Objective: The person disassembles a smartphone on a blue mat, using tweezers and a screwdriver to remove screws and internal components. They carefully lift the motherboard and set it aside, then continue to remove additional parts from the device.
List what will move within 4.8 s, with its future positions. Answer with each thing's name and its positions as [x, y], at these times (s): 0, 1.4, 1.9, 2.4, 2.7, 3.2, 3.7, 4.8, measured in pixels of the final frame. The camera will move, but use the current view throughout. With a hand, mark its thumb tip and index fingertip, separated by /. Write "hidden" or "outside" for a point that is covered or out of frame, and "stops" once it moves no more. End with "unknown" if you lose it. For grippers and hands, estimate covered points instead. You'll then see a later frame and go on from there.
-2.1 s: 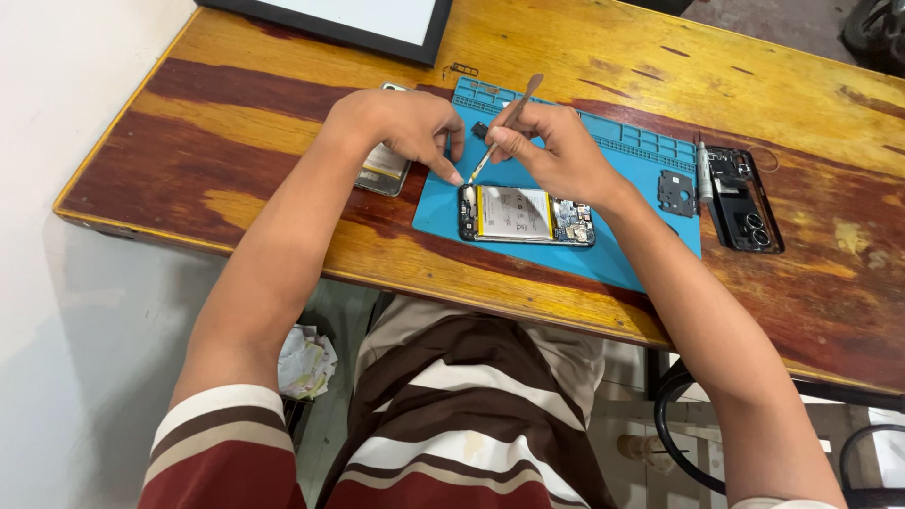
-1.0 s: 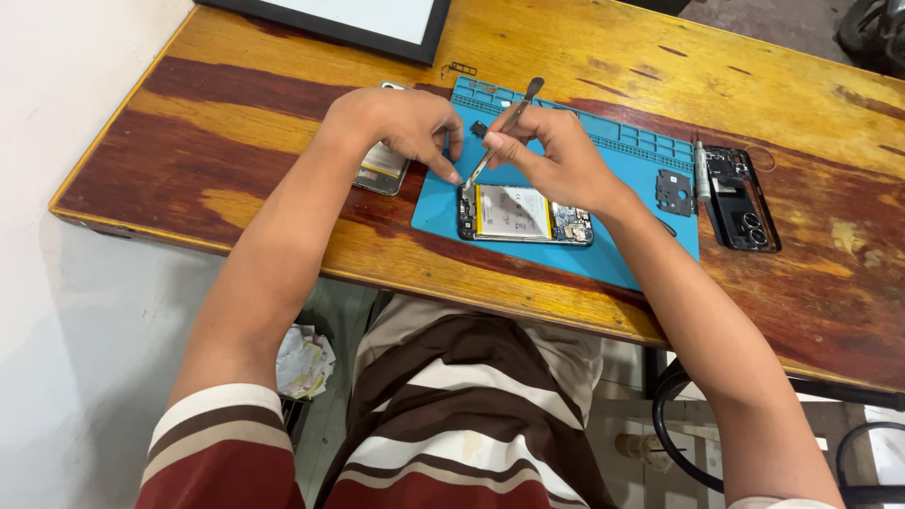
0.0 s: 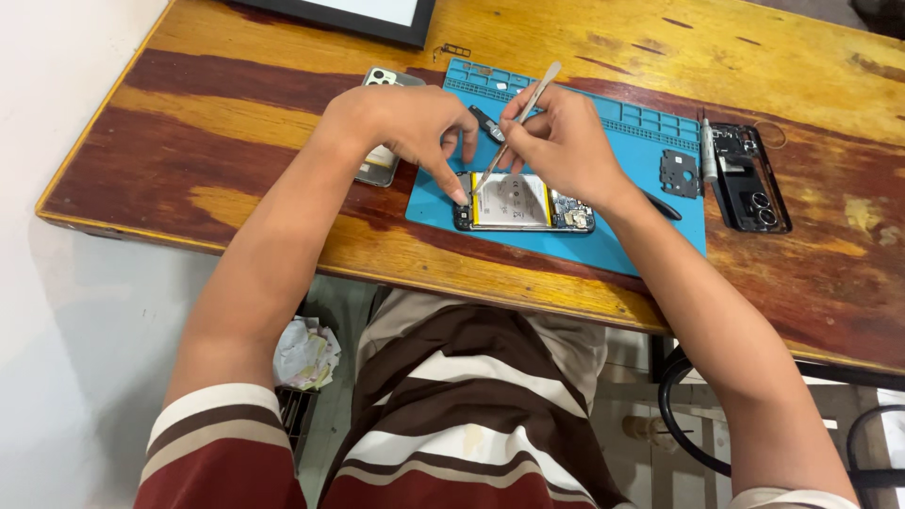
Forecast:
metal pry tool: [518, 124] [508, 118] [506, 118] [486, 105] [492, 95] [481, 117] [420, 123] [616, 137]
small silver circuit board: [464, 188] [464, 188] [464, 188] [464, 188] [464, 188] [464, 188] [464, 188] [470, 206]
left hand: [454, 207]/[454, 161] [445, 210]/[443, 173] [442, 209]/[442, 171] [443, 209]/[433, 171] [440, 206]/[439, 174] [441, 191]/[436, 157] [435, 177]/[433, 147] [455, 216]/[453, 198]
right hand: [503, 122]/[507, 122] [495, 123]/[493, 123] [494, 125]/[493, 126] [478, 101]/[474, 111] [480, 92]/[476, 106] [463, 128]/[471, 134] [413, 142]/[434, 133] [603, 167]/[617, 155]

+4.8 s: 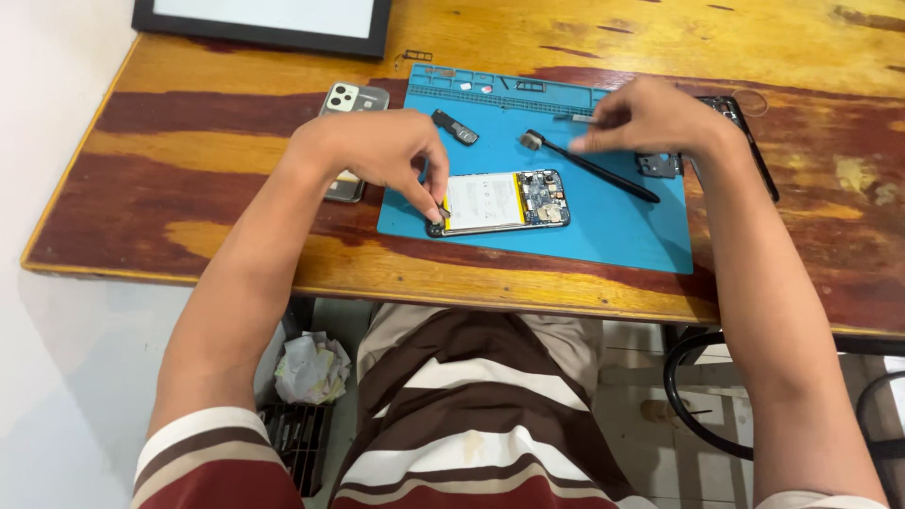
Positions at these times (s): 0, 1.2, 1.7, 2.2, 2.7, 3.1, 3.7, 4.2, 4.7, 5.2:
metal pry tool: [594, 120] [544, 140] [570, 142] [595, 115] [584, 109] [555, 126] stops
black cleaning brush: [591, 167] [540, 153] [561, 156] [587, 129] [578, 121] [554, 137] stops
small silver circuit board: [441, 211] [482, 169] [479, 167] [486, 166] [484, 146] stops
left hand: [432, 221]/[429, 203] [465, 177]/[469, 163] [464, 175]/[470, 162] [465, 176]/[468, 163] [472, 151]/[469, 149] [464, 156]/[468, 134] [479, 157]/[469, 145] [478, 157]/[474, 145] [435, 149]/[431, 112] [452, 139]/[439, 127]
right hand: [583, 153]/[598, 139] [535, 151]/[549, 160] [558, 155]/[571, 164] [586, 127]/[600, 134] [574, 117]/[582, 123] [547, 134]/[539, 123] [550, 140]/[546, 129] [551, 140]/[546, 133] [550, 145]/[545, 143] [551, 141]/[547, 140]

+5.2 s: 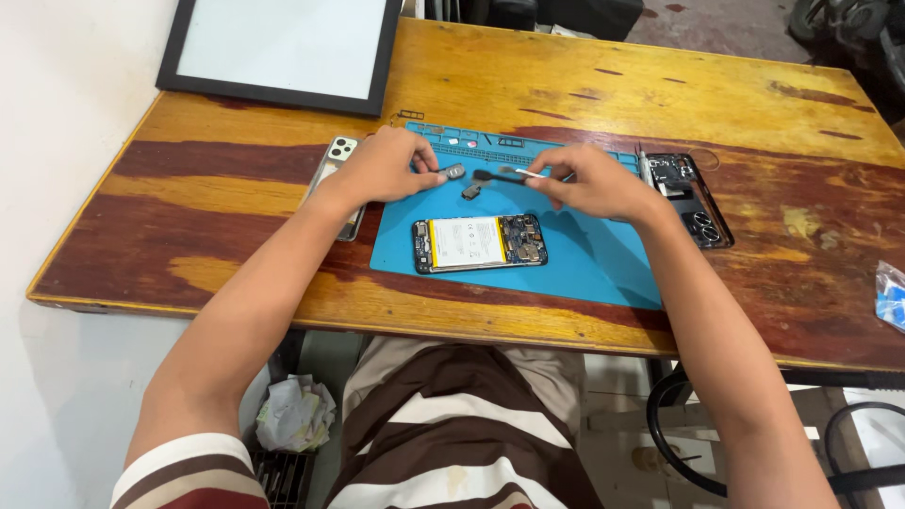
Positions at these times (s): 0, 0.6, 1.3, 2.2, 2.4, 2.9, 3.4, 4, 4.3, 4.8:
metal pry tool: [536, 175] [543, 173] [552, 168] [537, 191] [535, 191] [537, 157] [514, 175] [525, 142] [521, 150] [526, 140]
black cleaning brush: [532, 181] [540, 177] [551, 174] [543, 194] [542, 192] [531, 162] [509, 179] [517, 149] [512, 158] [537, 149]
small silver circuit board: [472, 191] [472, 191] [462, 195] [461, 209] stops
black loudspeaker module: [447, 173] [460, 175] [451, 171] [443, 181] [440, 184] [453, 148] [456, 148] [467, 125] stops
left hand: [443, 183]/[432, 172] [469, 204]/[468, 154] [452, 204]/[455, 187] [430, 191]/[454, 160] [430, 193]/[446, 181] [458, 155]/[454, 148] [451, 130]/[471, 132] [460, 139]/[477, 131] stops
right hand: [531, 186]/[528, 185] [538, 182]/[537, 176] [549, 177]/[548, 172] [545, 197]/[542, 187] [545, 197]/[542, 187] [536, 167]/[537, 158] [504, 185]/[516, 184] [517, 150]/[523, 150] [512, 161]/[521, 157] [521, 148]/[529, 144]

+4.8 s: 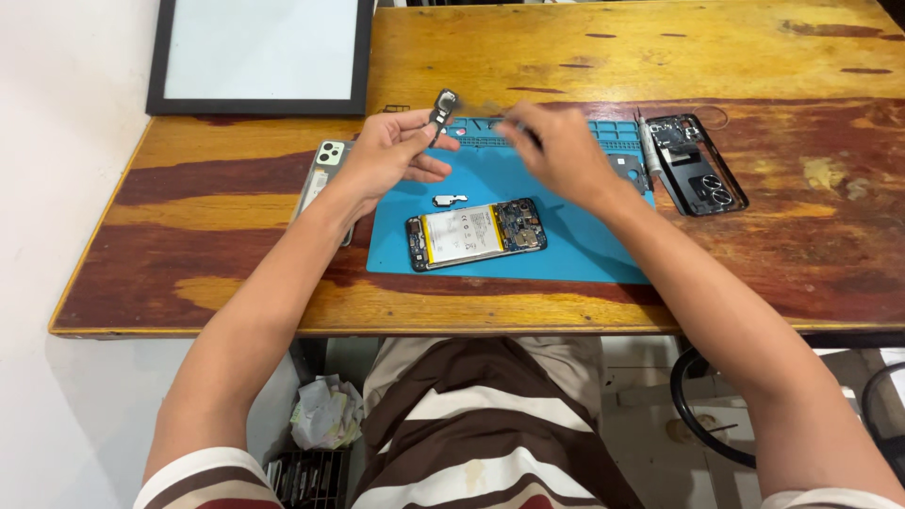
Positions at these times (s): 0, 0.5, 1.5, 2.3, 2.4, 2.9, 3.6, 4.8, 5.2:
metal pry tool: [504, 118] [508, 107] hidden [516, 144] [510, 147] [503, 149] [509, 154] [506, 153] [506, 141]
black cleaning brush: [516, 126] [503, 116] [484, 142] [499, 149] [498, 153] [496, 158] [497, 163] [502, 163] [500, 146]
black loudspeaker module: [441, 115] [444, 114] [439, 120] [448, 152] [449, 162] [450, 171] [451, 170] [450, 166] [450, 153]
left hand: [434, 127]/[451, 118] [433, 131]/[448, 120] [435, 134]/[451, 126] [440, 156]/[452, 164] [438, 165]/[450, 176] [438, 175]/[450, 183] [438, 173]/[452, 177] [436, 170]/[453, 173] [439, 163]/[456, 161]
right hand: [498, 128]/[507, 122] [501, 123]/[509, 117] [483, 154]/[494, 144] [499, 156]/[514, 151] [495, 160]/[516, 153] [491, 165]/[510, 158] [501, 169]/[525, 162] [498, 172]/[519, 157] [496, 153]/[515, 151]

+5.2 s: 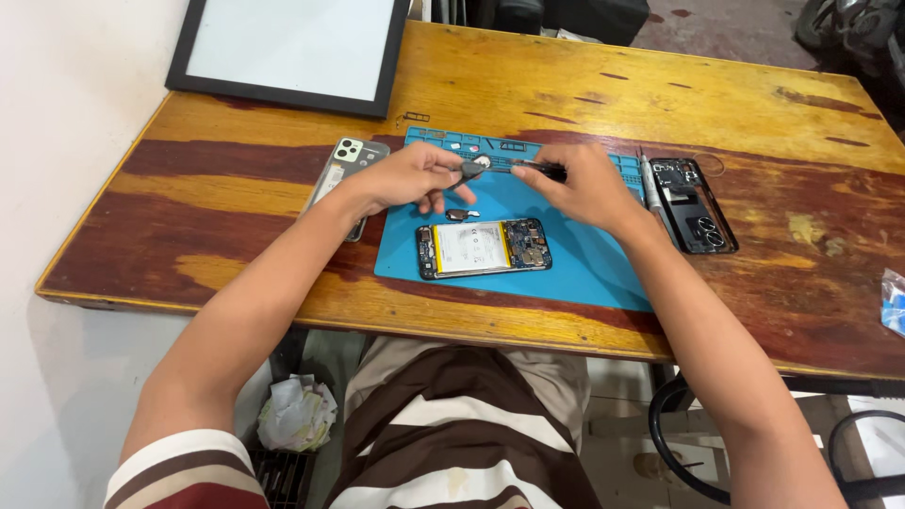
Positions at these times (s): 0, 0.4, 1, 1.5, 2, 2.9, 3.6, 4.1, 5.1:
metal pry tool: [527, 164] [529, 159] [516, 165] [534, 164] [550, 163] [552, 175] [542, 178] [544, 183] [537, 184]
black cleaning brush: [520, 168] [523, 163] [519, 168] [534, 178] [548, 166] [552, 174] [547, 177] [547, 183] [540, 183]
small silver circuit board: [461, 215] [461, 215] [461, 215] [461, 215] [461, 215] [461, 215] [467, 208] [433, 206] [424, 245]
black loudspeaker module: [471, 168] [473, 155] [467, 159] [457, 140] [446, 144] [434, 199] [435, 192] stops
left hand: [460, 177]/[475, 177] [468, 159]/[484, 148] [460, 139]/[475, 151] [449, 123]/[458, 141] [457, 126]/[457, 135] [446, 179]/[444, 174] [459, 217]/[459, 204] [428, 210]/[442, 204] [427, 237]/[433, 227]
right hand: [517, 174]/[534, 175] [521, 169]/[539, 177] [513, 178]/[534, 182] [522, 188]/[530, 183] [543, 176]/[555, 168] [559, 187]/[552, 167] [553, 190]/[547, 171] [551, 195]/[542, 178] [546, 195]/[538, 178]

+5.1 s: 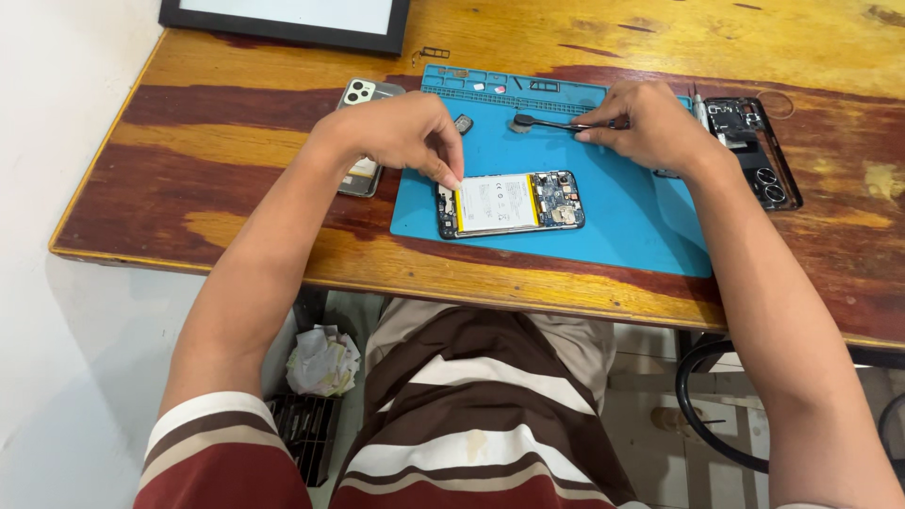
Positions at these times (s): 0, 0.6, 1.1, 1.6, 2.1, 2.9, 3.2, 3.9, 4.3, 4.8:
left hand: [451, 190]/[457, 178] [451, 189]/[455, 180] [440, 192]/[428, 155] [470, 265]/[444, 198] [476, 255]/[453, 199] [465, 248]/[451, 197] [464, 246]/[454, 210] stops

